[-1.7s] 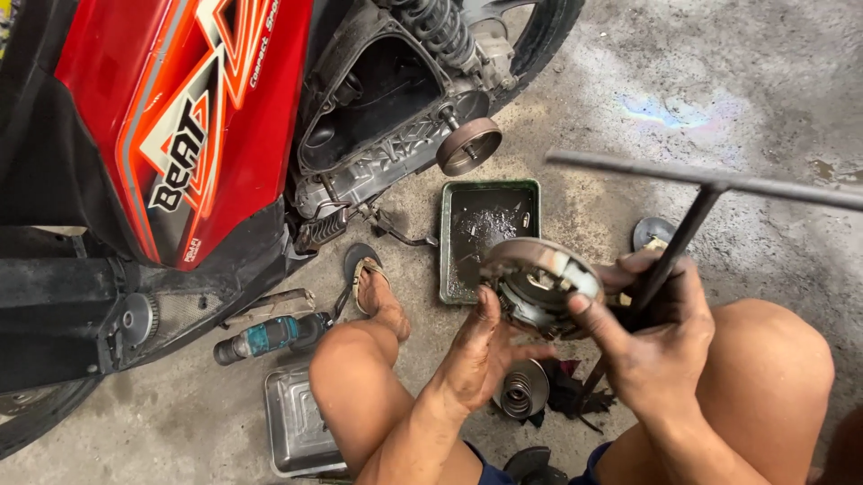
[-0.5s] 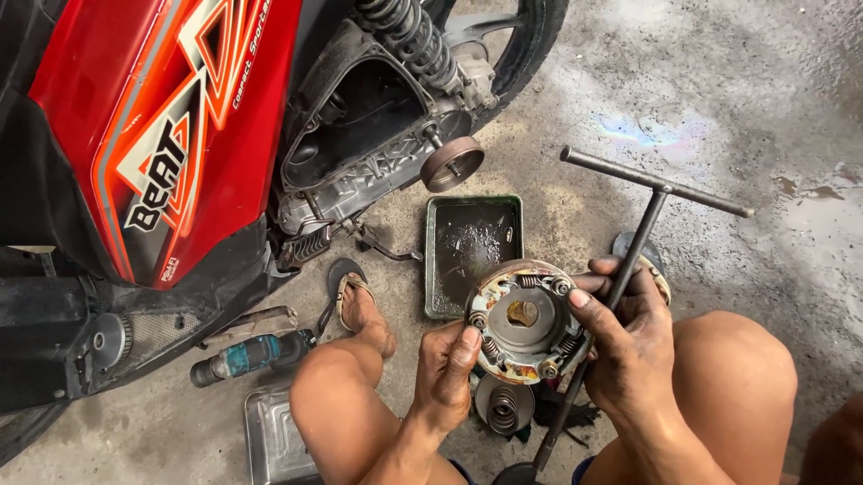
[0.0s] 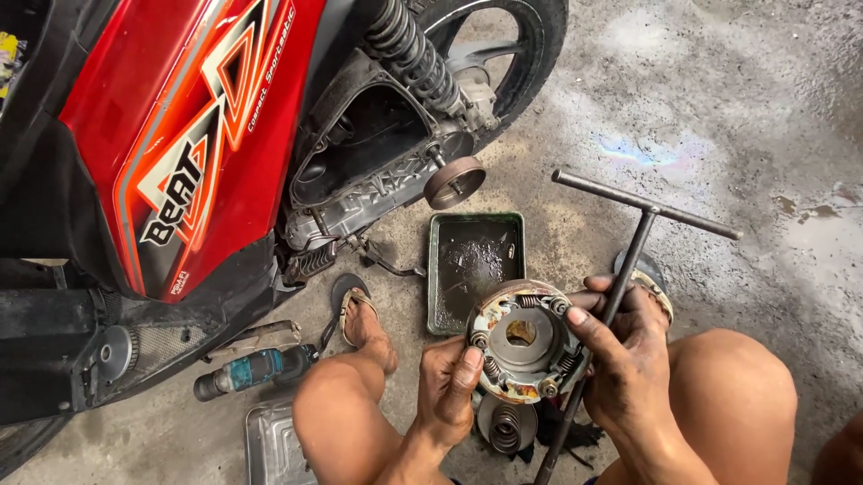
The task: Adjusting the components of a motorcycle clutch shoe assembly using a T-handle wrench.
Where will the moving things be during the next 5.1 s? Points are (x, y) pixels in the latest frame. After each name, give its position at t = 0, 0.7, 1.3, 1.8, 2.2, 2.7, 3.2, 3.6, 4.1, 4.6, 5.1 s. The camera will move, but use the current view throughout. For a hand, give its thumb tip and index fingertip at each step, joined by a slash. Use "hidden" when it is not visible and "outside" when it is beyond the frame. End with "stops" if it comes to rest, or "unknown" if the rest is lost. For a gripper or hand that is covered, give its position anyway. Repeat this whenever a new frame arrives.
metal T-handle wrench: (631, 257) (636, 260) (637, 260) (639, 259) (638, 260) (635, 260) (633, 260) (630, 262) (633, 260) (618, 285) (603, 284)
left hand: (475, 357)/(472, 387) (472, 353)/(468, 387) (498, 360)/(491, 386) (491, 358)/(487, 384) (493, 357)/(486, 382) (493, 360)/(487, 385) (493, 362)/(484, 386) (495, 363)/(487, 385) (489, 357)/(480, 386) (485, 364)/(474, 387) (482, 362)/(473, 386)
right hand: (576, 318)/(591, 285) (564, 330)/(594, 285) (559, 334)/(599, 286) (562, 333)/(598, 287) (573, 327)/(596, 285) (583, 316)/(594, 286) (582, 316)/(593, 287) (583, 312)/(588, 288) (556, 338)/(592, 291) (551, 335)/(574, 323) (550, 339)/(560, 320)

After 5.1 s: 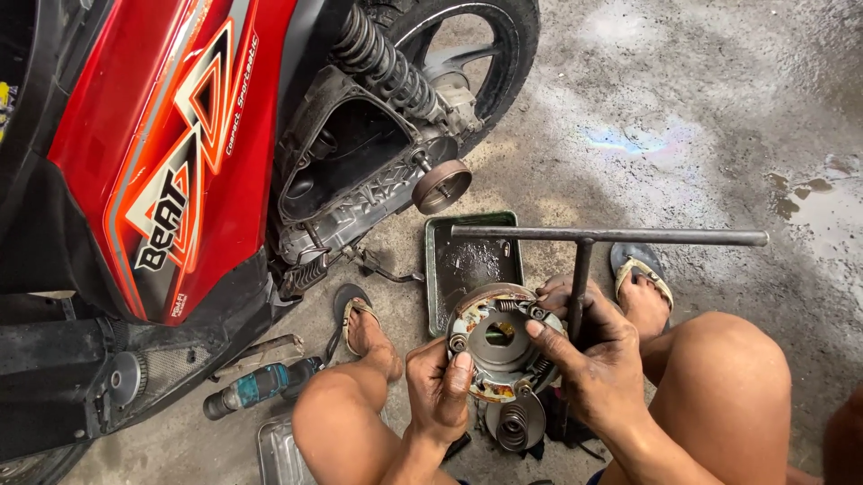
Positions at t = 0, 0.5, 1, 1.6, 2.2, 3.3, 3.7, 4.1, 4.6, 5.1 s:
round clutch shoe assembly: (502, 344) (500, 344) (500, 343) (502, 345) (503, 345) (502, 345) (504, 346) (491, 339) (398, 343) (394, 322)
metal T-handle wrench: (580, 276) (581, 276) (584, 277) (583, 273) (583, 276) (579, 280) (582, 273) (550, 262) (562, 283) (538, 272)
left hand: (466, 360)/(461, 383) (465, 360)/(460, 384) (465, 362)/(460, 385) (466, 361)/(463, 385) (466, 362)/(462, 388) (465, 362)/(461, 387) (453, 384)/(442, 397) (435, 317)/(493, 293) (343, 339)/(372, 295) (345, 322)/(372, 284)
right hand: (532, 333)/(542, 314) (530, 333)/(547, 317) (533, 334)/(552, 320) (535, 335)/(548, 318) (534, 335)/(548, 321) (536, 332)/(542, 316) (541, 329)/(544, 307) (547, 317)/(535, 275) (565, 325)/(538, 316) (562, 343)/(540, 329)

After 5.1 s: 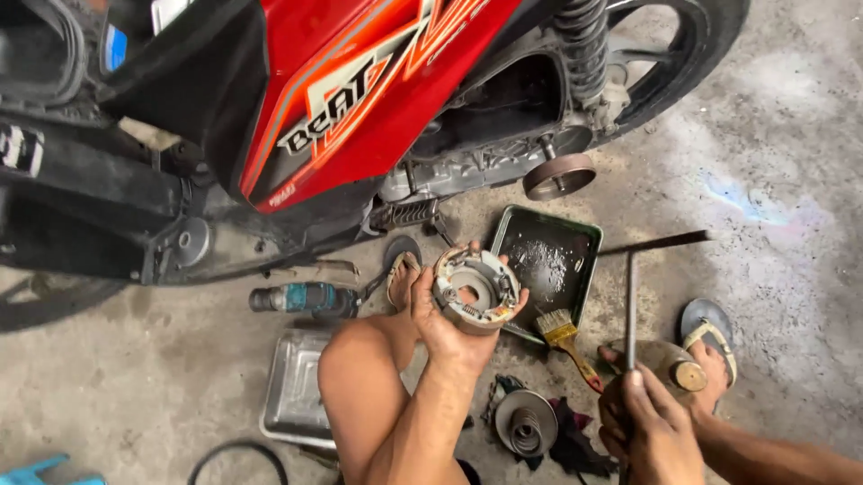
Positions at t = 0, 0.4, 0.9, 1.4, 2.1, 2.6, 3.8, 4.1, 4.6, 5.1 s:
round clutch shoe assembly: (475, 290) (485, 283) (490, 290) (494, 291) (493, 295) (492, 299) (570, 396) (576, 400) (580, 404) (572, 385)
metal T-handle wrench: (631, 299) (619, 325) (630, 316) (607, 312) (657, 339) (663, 338) (668, 323) (672, 326) (676, 331) (657, 324)
left hand: (428, 270)/(466, 244) (447, 264)/(472, 227) (451, 272)/(483, 233) (454, 272)/(490, 231) (449, 277)/(487, 232) (449, 282)/(482, 241) (562, 356)/(598, 330) (570, 366)/(603, 335) (576, 366)/(610, 340) (545, 330)/(581, 330)
right hand: (630, 377)/(606, 354) (623, 414)/(596, 382) (626, 412)/(619, 368) (615, 409)/(602, 369) (648, 425)/(638, 390) (654, 422)/(649, 386) (598, 377)/(634, 370) (604, 388)/(643, 375) (607, 388)/(644, 376) (629, 361)/(622, 352)

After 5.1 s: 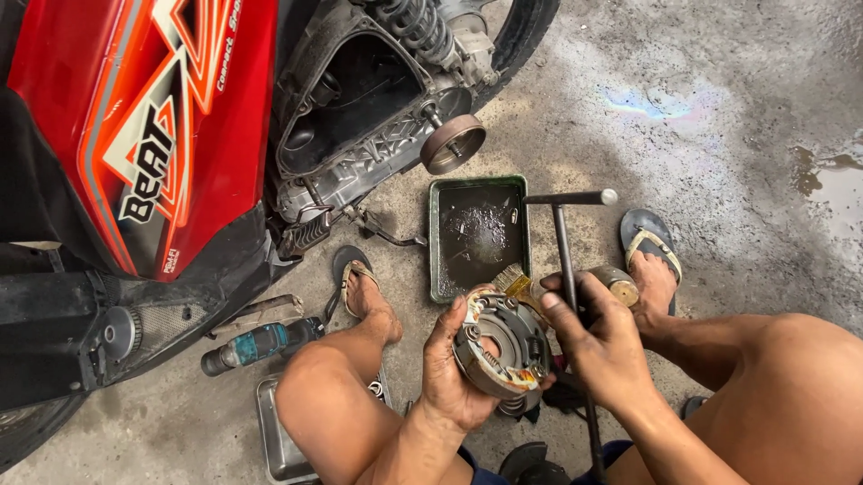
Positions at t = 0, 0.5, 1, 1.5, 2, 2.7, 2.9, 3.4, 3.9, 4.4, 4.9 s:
round clutch shoe assembly: (500, 344) (437, 314) (424, 335) (422, 340) (422, 344) (444, 360) (448, 368) (442, 370) (450, 377) (487, 339) (502, 358)
metal T-handle wrench: (565, 256) (580, 280) (575, 315) (594, 323) (591, 320) (536, 328) (519, 345) (546, 374) (552, 370) (571, 272) (559, 274)
left hand: (459, 301)/(496, 288) (390, 288)/(412, 259) (385, 325)/(407, 277) (381, 330)/(401, 284) (381, 334)/(406, 284) (391, 316)/(437, 293) (407, 328)/(452, 302) (401, 338)/(448, 310) (412, 339)/(450, 314) (447, 291)/(504, 290) (477, 310)/(507, 294)
right hand: (549, 301)/(545, 294) (597, 339)/(574, 309) (594, 370)/(579, 331) (605, 377)/(587, 347) (591, 387)/(581, 343) (573, 374)/(551, 365) (555, 385)/(546, 378) (580, 398)/(558, 376) (573, 405)/(567, 384) (531, 333)/(543, 317) (526, 328)/(539, 314)

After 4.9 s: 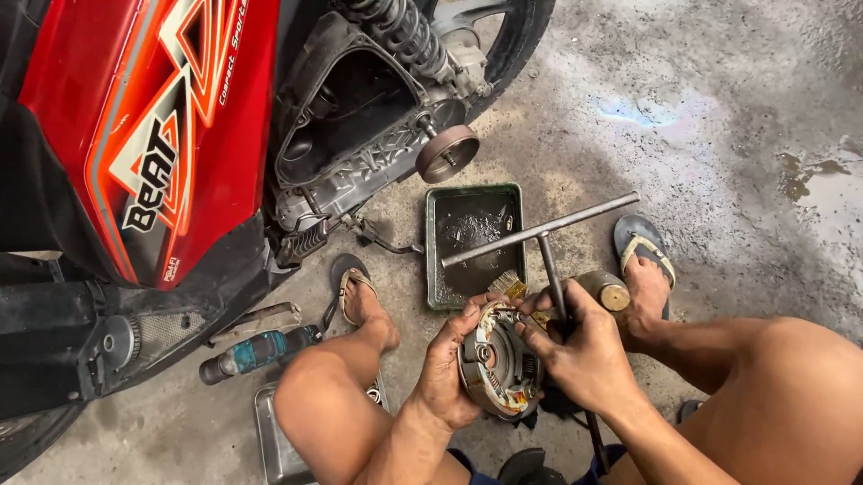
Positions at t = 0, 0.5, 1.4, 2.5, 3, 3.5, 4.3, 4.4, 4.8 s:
round clutch shoe assembly: (499, 360) (500, 360) (425, 317) (424, 315) (429, 318) (416, 315) (390, 317) (389, 317) (447, 331)
metal T-handle wrench: (553, 276) (543, 275) (578, 285) (574, 286) (574, 287) (563, 295) (548, 348) (557, 346) (561, 324)
left hand: (473, 312)/(502, 297) (477, 314)/(503, 297) (374, 292)/(408, 260) (370, 291)/(405, 258) (382, 291)/(412, 269) (364, 293)/(396, 262) (335, 300)/(372, 255) (334, 303)/(371, 259) (395, 297)/(443, 276)
right hand: (522, 331)/(535, 316) (518, 339)/(531, 314) (584, 333)/(591, 290) (584, 333)/(590, 290) (583, 335)/(586, 287) (581, 347)/(579, 301) (573, 389)/(562, 351) (575, 386)/(569, 345) (529, 394)/(549, 333)

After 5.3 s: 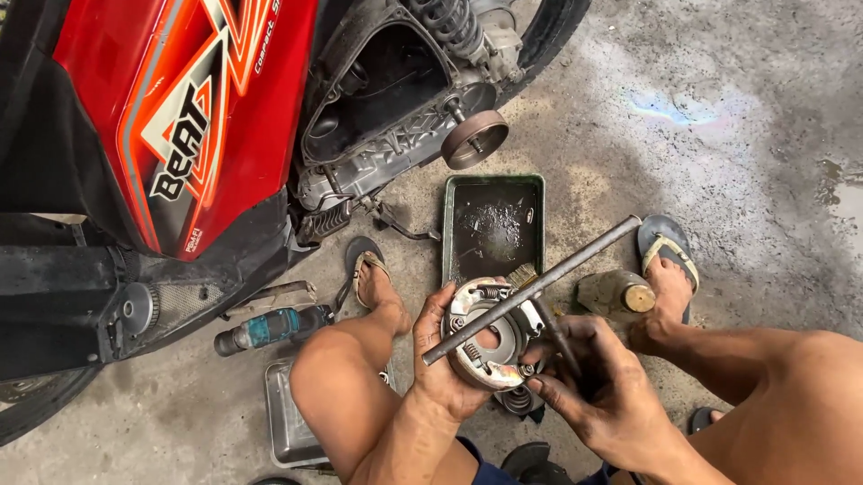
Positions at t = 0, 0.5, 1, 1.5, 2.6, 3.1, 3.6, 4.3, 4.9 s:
metal T-handle wrench: (547, 318) (547, 308) (533, 322) (533, 323) (536, 322) (540, 319) (538, 322) (536, 329) (642, 270)
right hand: (533, 389)/(541, 335) (532, 384)/(541, 325) (526, 395)/(531, 340) (528, 394)/(530, 339) (529, 395)/(533, 342) (528, 392)/(535, 337) (526, 386)/(533, 338) (529, 394)/(534, 343) (641, 322)/(636, 274)

